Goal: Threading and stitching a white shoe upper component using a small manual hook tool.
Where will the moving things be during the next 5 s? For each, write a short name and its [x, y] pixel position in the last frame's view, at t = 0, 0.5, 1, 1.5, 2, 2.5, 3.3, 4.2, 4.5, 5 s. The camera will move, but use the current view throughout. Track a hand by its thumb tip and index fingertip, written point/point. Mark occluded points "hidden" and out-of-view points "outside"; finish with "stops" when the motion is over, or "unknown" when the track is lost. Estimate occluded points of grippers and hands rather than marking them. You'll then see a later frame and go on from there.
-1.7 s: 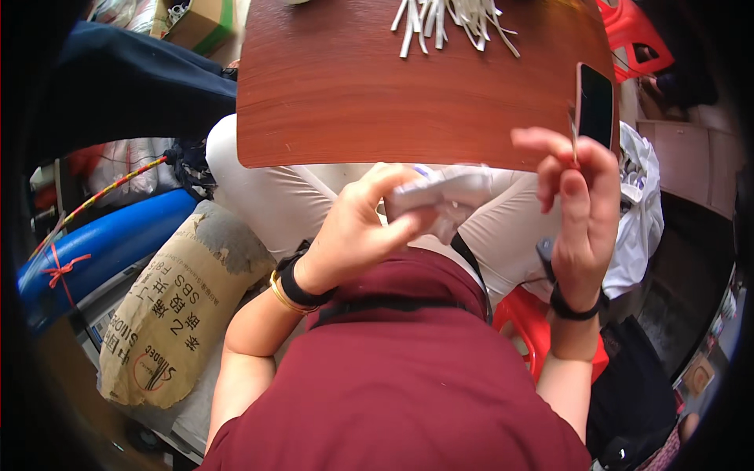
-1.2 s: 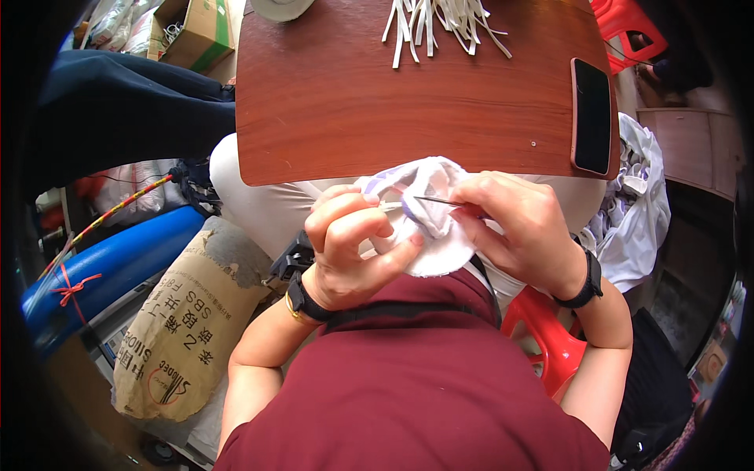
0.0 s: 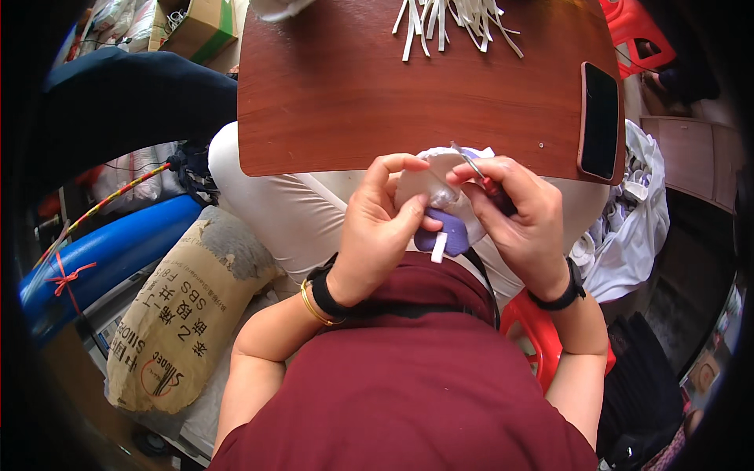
white and purple shoe upper: [443, 200] [444, 205] [439, 204] [442, 196] [460, 189] [471, 179] [462, 177] [458, 170] [459, 175] [459, 178]
hook tool with red and purple handle: [489, 185] [473, 196] [468, 190] [482, 178] [487, 200] [504, 177] [489, 182] [481, 184] [482, 200] [483, 186]
left hand: [428, 193]/[424, 163] [432, 205]/[431, 163] [427, 201]/[422, 152] [435, 190]/[425, 160] [443, 187]/[437, 175] [456, 180]/[457, 163] [445, 189]/[444, 173] [441, 182]/[441, 170] [444, 181]/[449, 169] [450, 197]/[453, 186]
right hand: [466, 191]/[466, 171] [458, 207]/[456, 181] [455, 204]/[453, 168] [466, 182]/[471, 151] [476, 200]/[484, 189] [481, 195]/[489, 170] [473, 184]/[488, 171] [472, 189]/[490, 167] [473, 199]/[475, 176] [466, 192]/[474, 178]

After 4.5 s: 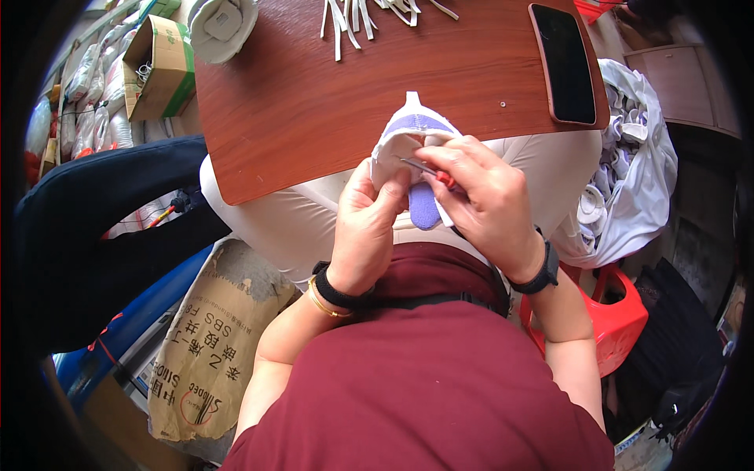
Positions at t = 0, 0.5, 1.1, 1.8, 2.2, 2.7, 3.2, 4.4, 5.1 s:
white and purple shoe upper: [415, 158] [416, 160] [418, 165] [402, 166] [409, 163] [408, 164] [411, 131] [413, 134] [405, 134]
hook tool with red and purple handle: [444, 178] [443, 163] [446, 155] [432, 152] [435, 173] [450, 137] [458, 111] [470, 132] [459, 143]
left hand: [401, 168]/[407, 154] [412, 182]/[413, 170] [405, 168]/[408, 161] [394, 164]/[398, 160] [383, 161]/[391, 161] [394, 174]/[385, 156] [409, 171]/[406, 153] [429, 159]/[418, 149] [423, 156]/[410, 146]
right hand: [436, 178]/[429, 155] [427, 173]/[431, 157] [432, 163]/[432, 151] [412, 157]/[412, 139] [429, 182]/[424, 170] [428, 165]/[448, 124] [436, 134]/[447, 104] [445, 151]/[450, 116] [434, 147]/[444, 116]

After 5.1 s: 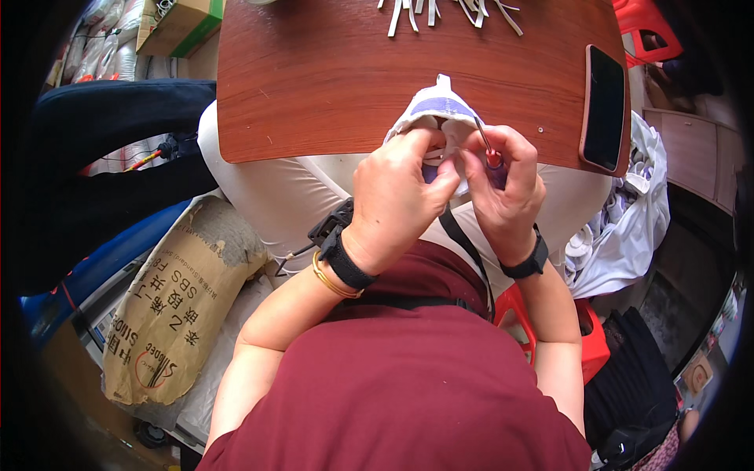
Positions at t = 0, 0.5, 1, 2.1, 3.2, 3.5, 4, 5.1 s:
white and purple shoe upper: [441, 132] [441, 143] [434, 144] [440, 152] [435, 133] [435, 147] [433, 151] [422, 147]
hook tool with red and purple handle: [492, 157] [485, 151] [478, 133] [495, 170] [504, 151] [490, 154] [473, 136] [454, 148]
left hand: [452, 159]/[441, 145] [446, 150]/[438, 157] [441, 144]/[429, 152] [438, 166]/[437, 152] [445, 161]/[436, 151] [444, 154]/[437, 161] [443, 152]/[433, 161] [432, 146]/[414, 156]
right hand: [465, 153]/[487, 126] [465, 145]/[483, 114] [460, 137]/[480, 100] [475, 174]/[484, 139] [465, 148]/[486, 123] [465, 146]/[479, 114] [460, 136]/[468, 99] [449, 148]/[461, 111]

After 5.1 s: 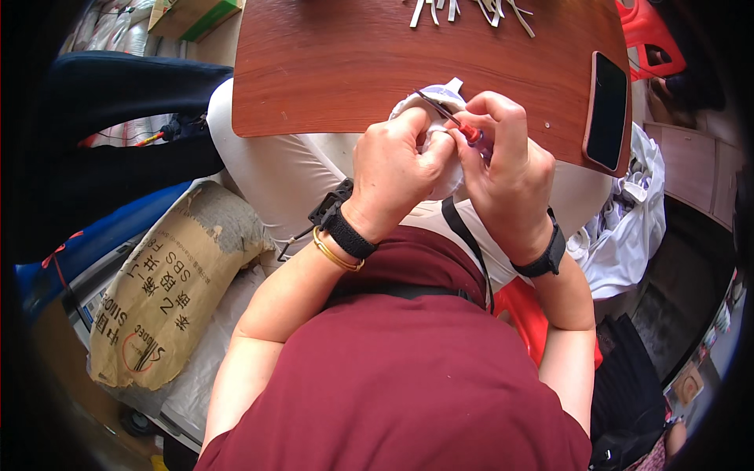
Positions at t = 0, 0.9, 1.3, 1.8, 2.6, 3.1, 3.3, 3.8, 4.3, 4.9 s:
white and purple shoe upper: [436, 132] [451, 145] [445, 141] [444, 147] [445, 150] [460, 141] [464, 143] [452, 149] [434, 154] [440, 152]
hook tool with red and purple handle: [468, 132] [487, 116] [482, 129] [483, 134] [480, 165] [528, 157] [531, 144] [516, 137] [503, 136] [490, 159]
left hand: [444, 133]/[425, 142] [455, 146]/[441, 155] [449, 139]/[430, 146] [445, 142]/[433, 155] [438, 142]/[445, 149] [414, 184]/[403, 110] [433, 156]/[429, 131] [427, 151]/[444, 109] [416, 133]/[428, 124] [429, 132]/[431, 124]
right hand: [462, 133]/[477, 96] [474, 121]/[491, 82] [465, 131]/[483, 91] [470, 137]/[479, 91] [472, 163]/[467, 120] [488, 176]/[502, 143] [499, 173]/[505, 145] [499, 152]/[495, 132] [470, 157]/[478, 122] [461, 159]/[470, 143]

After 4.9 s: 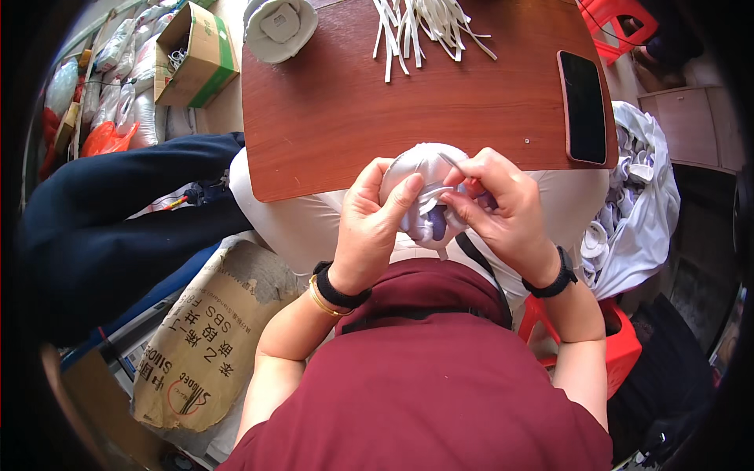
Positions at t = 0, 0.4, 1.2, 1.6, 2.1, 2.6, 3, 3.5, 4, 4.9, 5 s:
white and purple shoe upper: [429, 192] [416, 163] [415, 144] [421, 144] [422, 146] [406, 147] [413, 153] [424, 159] [413, 161] [413, 168] [410, 161]
hook tool with red and purple handle: [474, 188] [511, 152] [458, 165] [459, 157] [459, 154] [477, 168] [477, 154] [472, 162] [456, 164] [485, 161] [487, 159]
left hand: [415, 178]/[417, 169] [398, 167]/[398, 156] [393, 163]/[400, 139] [405, 163]/[413, 142] [404, 164]/[413, 141] [382, 152]/[388, 136] [397, 161]/[398, 152] [420, 193]/[425, 185] [421, 170]/[418, 156] [397, 137]/[402, 125] [400, 148]/[402, 129]
right hand: [448, 194]/[454, 178] [473, 164]/[471, 157] [434, 171]/[426, 170] [444, 165]/[434, 167] [445, 160]/[429, 161] [448, 170]/[447, 167] [448, 159]/[449, 165] [453, 167]/[445, 179] [438, 172]/[437, 176] [448, 169]/[456, 154] [450, 163]/[457, 156]

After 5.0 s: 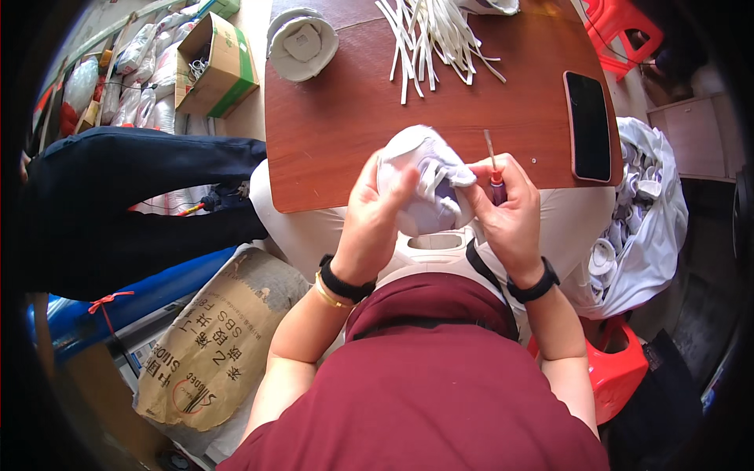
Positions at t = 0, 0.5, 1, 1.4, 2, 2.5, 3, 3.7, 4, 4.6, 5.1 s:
white and purple shoe upper: [424, 179] [445, 210] [434, 213] [434, 206] [436, 204] [430, 198] [431, 202] [415, 207] [366, 168] [312, 57] [310, 54]
hook tool with red and purple handle: [496, 179] [491, 195] [488, 188] [486, 178] [508, 175] [474, 208] [452, 218] [467, 185] [464, 195] [480, 201] [521, 146]
left hand: [414, 168]/[417, 149] [423, 218]/[434, 195] [424, 213]/[428, 188] [410, 202]/[419, 180] [411, 191]/[429, 176] [411, 191]/[425, 177] [419, 193]/[431, 181] [397, 209]/[407, 185] [342, 206]/[347, 198] [300, 91]/[312, 66] [306, 91]/[310, 61]
right hand: [461, 182]/[468, 175] [466, 232]/[450, 174] [465, 213]/[464, 195] [461, 197]/[458, 178] [471, 190]/[478, 165] [453, 212]/[455, 198] [460, 216]/[452, 201] [447, 211]/[445, 178] [431, 204]/[436, 166] [459, 203]/[459, 198] [499, 148]/[495, 146]

